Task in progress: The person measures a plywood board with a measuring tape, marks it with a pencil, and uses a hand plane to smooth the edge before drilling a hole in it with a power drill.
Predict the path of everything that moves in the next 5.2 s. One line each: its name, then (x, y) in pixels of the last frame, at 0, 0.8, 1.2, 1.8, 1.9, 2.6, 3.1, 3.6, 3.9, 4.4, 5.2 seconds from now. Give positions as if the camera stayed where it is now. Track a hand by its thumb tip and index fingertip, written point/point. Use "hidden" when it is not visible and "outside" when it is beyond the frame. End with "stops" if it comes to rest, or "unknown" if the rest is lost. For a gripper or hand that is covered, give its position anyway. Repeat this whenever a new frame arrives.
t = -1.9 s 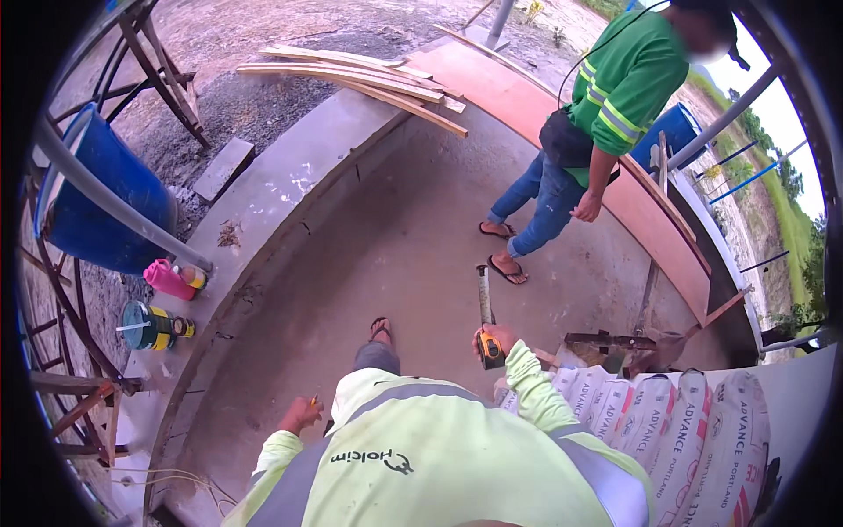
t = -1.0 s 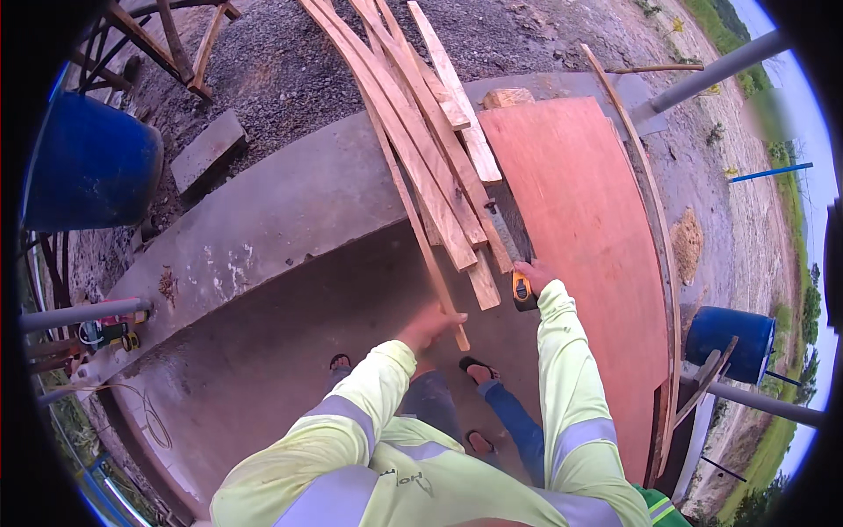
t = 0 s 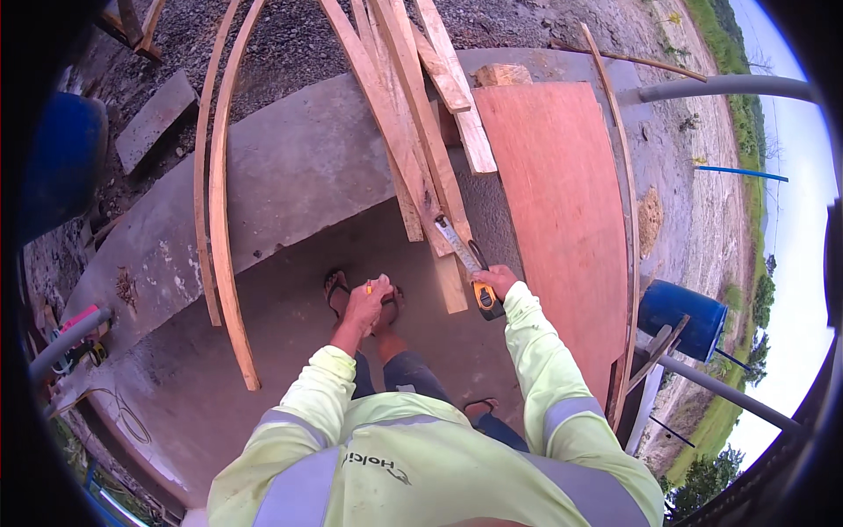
orange and black tape measure: (486, 298) (405, 346) (508, 189) (333, 209) (373, 214) (550, 103) (535, 98) stops
orange pencil: (369, 287) (384, 256) (393, 240) (233, 305) (244, 315) (458, 98) (457, 98) (497, 70) (482, 79) (476, 91) (478, 89)
pale wide wooden slat: (456, 86) (456, 86) (456, 86) (333, 49) stops
short wooden slat: (437, 72) (437, 72) (437, 72) (380, 8) stops
left hand: (382, 279)/(384, 286) (209, 330)/(197, 317) (414, 240)/(412, 247) (262, 274)/(248, 275) (266, 274)/(251, 277) (475, 98)/(470, 99) (473, 96)/(458, 98) (484, 50)/(491, 64) (491, 71)/(490, 75) (486, 86)/(483, 85) (486, 85)/(485, 86)
right hand: (474, 276)/(472, 282) (382, 329)/(380, 334) (505, 164)/(499, 174) (326, 184)/(330, 197) (353, 190)/(358, 202) (529, 88)/(536, 92) (520, 82)/(529, 82) stops

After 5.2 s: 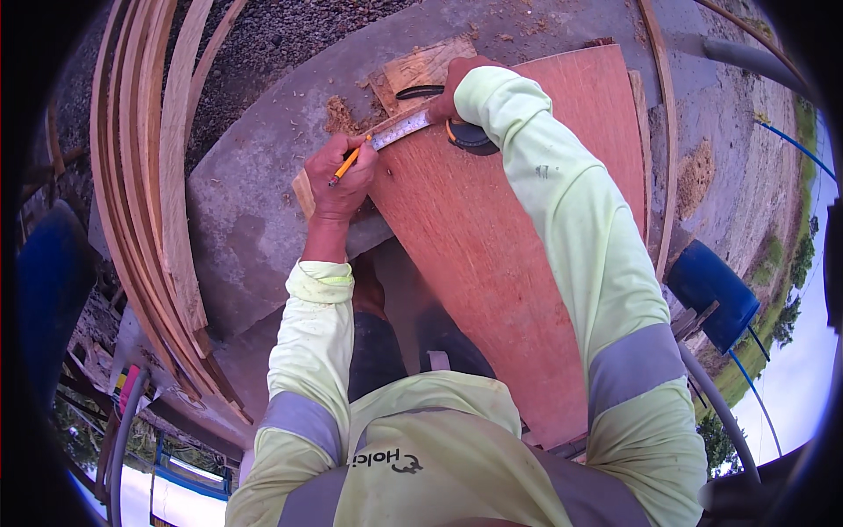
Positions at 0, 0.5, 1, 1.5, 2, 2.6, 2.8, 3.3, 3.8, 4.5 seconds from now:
orange and black tape measure: (469, 136) (470, 140) (472, 144) (471, 143) (498, 135) (505, 131) (501, 129) stops
orange pencil: (346, 163) (344, 162) (343, 156) (343, 157) (347, 158) (346, 159) (358, 148) (377, 141) (378, 143) (409, 126)
left hand: (364, 144)/(361, 149) (366, 143)/(361, 144) (366, 141)/(364, 141) (365, 139)/(365, 141) (367, 142)/(364, 143) (367, 141)/(362, 144) (381, 131)/(377, 134) (400, 124)/(394, 126) (400, 125)/(394, 129) (430, 109)/(425, 108)
right hand: (436, 116)/(464, 96) (439, 119)/(466, 100) (440, 125)/(465, 104) (439, 125)/(465, 104) (456, 115)/(495, 102) (465, 107)/(504, 87) (465, 107)/(501, 87) (465, 107)/(495, 85) (467, 105)/(495, 94) (465, 107)/(495, 86)

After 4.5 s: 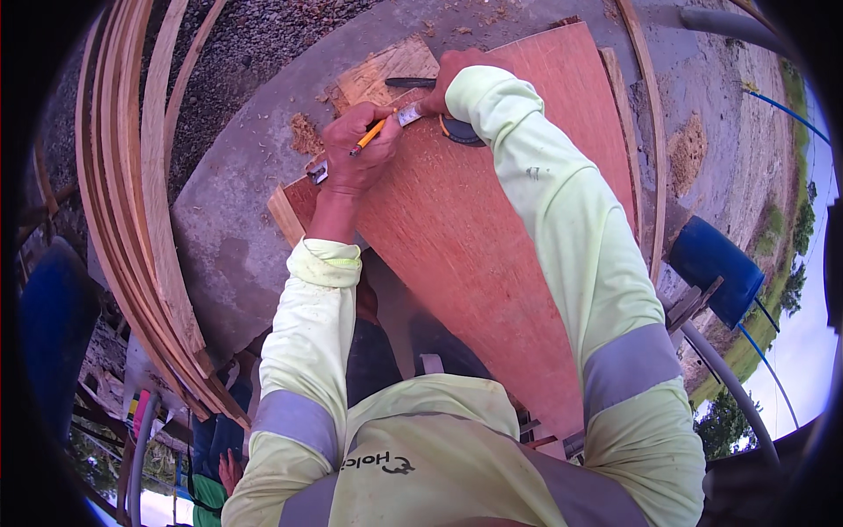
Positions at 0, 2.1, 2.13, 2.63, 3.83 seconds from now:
orange and black tape measure: (460, 129) (499, 109) stops
orange pencil: (369, 136) (404, 119) stops
left hand: (388, 115)/(384, 115) (425, 99)/(422, 99) stops
right hand: (425, 108)/(456, 82) (468, 86)/(502, 71) (469, 86)/(501, 70) (469, 84)/(499, 69) (467, 83)/(495, 74)

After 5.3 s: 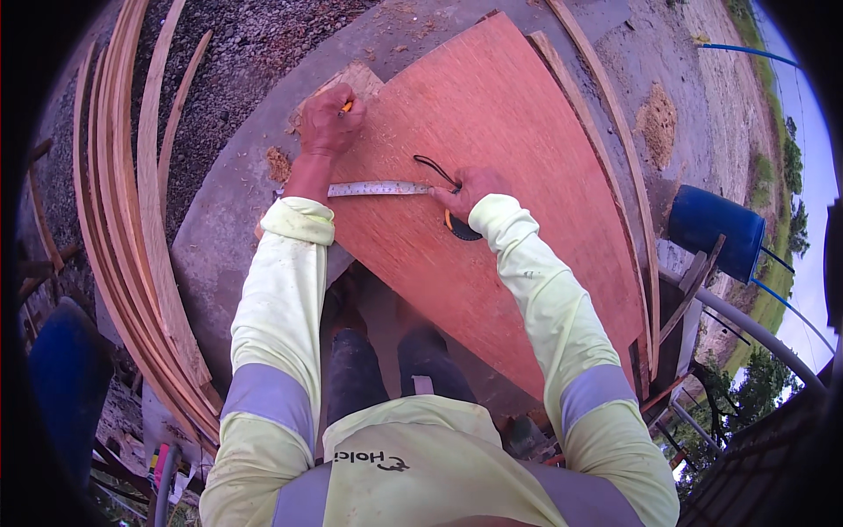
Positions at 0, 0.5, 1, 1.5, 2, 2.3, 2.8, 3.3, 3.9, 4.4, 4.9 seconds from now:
orange and black tape measure: (461, 223) (463, 223) (464, 224) (464, 225) (465, 225) (465, 225) (466, 223) (467, 224) (469, 200) (427, 312) (356, 441)
orange pencil: (346, 108) (329, 156) (337, 148) (295, 177) (314, 176) (312, 170) (295, 202) (296, 198) (286, 348) (295, 439) (294, 509)
left hand: (350, 101)/(345, 106) (343, 138)/(341, 137) (351, 132)/(348, 136) (305, 156)/(302, 158) (324, 157)/(321, 160) (315, 154)/(312, 157) (305, 181)/(302, 180) (305, 177)/(303, 179) (246, 363)/(251, 367) (306, 439)/(303, 433) (285, 497)/(298, 499)
right hand: (437, 194)/(462, 193) (438, 195)/(461, 191) (438, 195)/(462, 192) (439, 196)/(463, 191) (440, 194)/(463, 190) (441, 196)/(464, 191) (440, 194)/(465, 188) (440, 194)/(467, 188) (439, 178)/(464, 177) (392, 298)/(417, 296) (341, 426)/(346, 402)

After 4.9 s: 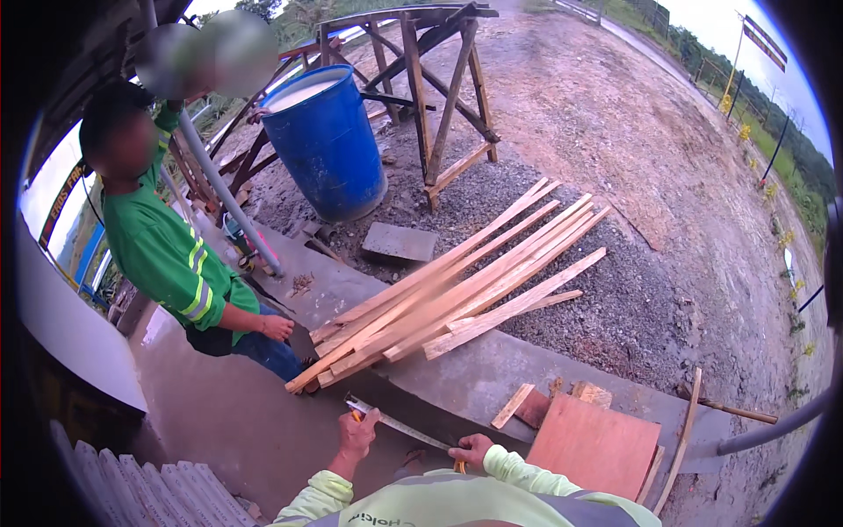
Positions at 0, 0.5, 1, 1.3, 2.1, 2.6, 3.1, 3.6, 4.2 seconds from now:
orange and black tape measure: (458, 462) (457, 436) (455, 443) (419, 469) (386, 452) (321, 448) outside outside outside
orange pencil: (357, 415) (407, 437) hidden hidden hidden hidden outside outside outside
left hand: (379, 411)/(376, 421) (426, 443)/(423, 447) (359, 478)/(364, 482) (327, 496)/(334, 499) outside outside outside outside outside
right hand: (451, 453)/(458, 455) (447, 432)/(445, 436) (447, 447)/(458, 449) (413, 473)/(427, 478) (369, 454)/(380, 453) (324, 459)/(326, 453) outside outside outside

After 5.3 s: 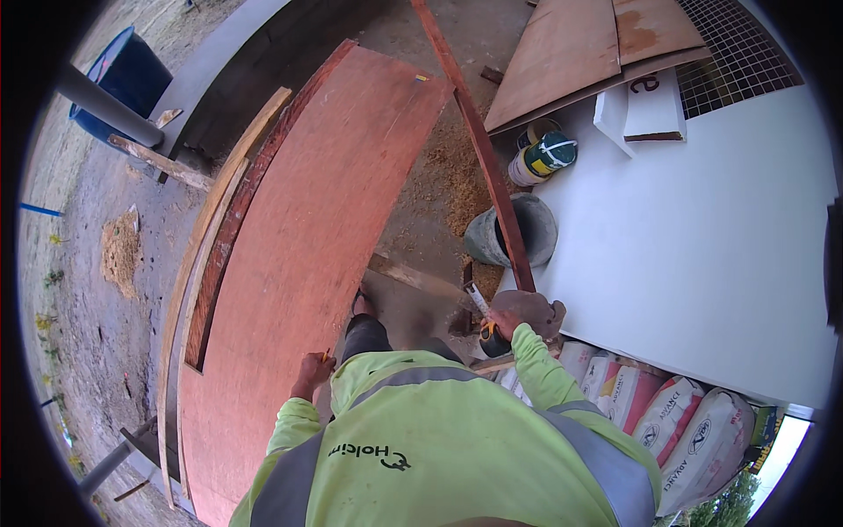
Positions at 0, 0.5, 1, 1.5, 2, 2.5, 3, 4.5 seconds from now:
orange and black tape measure: (493, 337) (505, 294) (532, 279) (408, 194) (473, 128) (487, 127) stops
orange pencil: (325, 356) (247, 283) (288, 298) (285, 234) (375, 79) (383, 72) stops
left hand: (332, 356)/(330, 365) (255, 287)/(253, 295) (293, 304)/(294, 309) (292, 226)/(301, 233) (387, 81)/(387, 89) (391, 74)/(389, 77) stops
right hand: (489, 311)/(485, 324) (514, 261)/(504, 275) (535, 250)/(532, 258) (394, 174)/(403, 189) (458, 117)/(461, 129) (478, 117)/(481, 126) stops

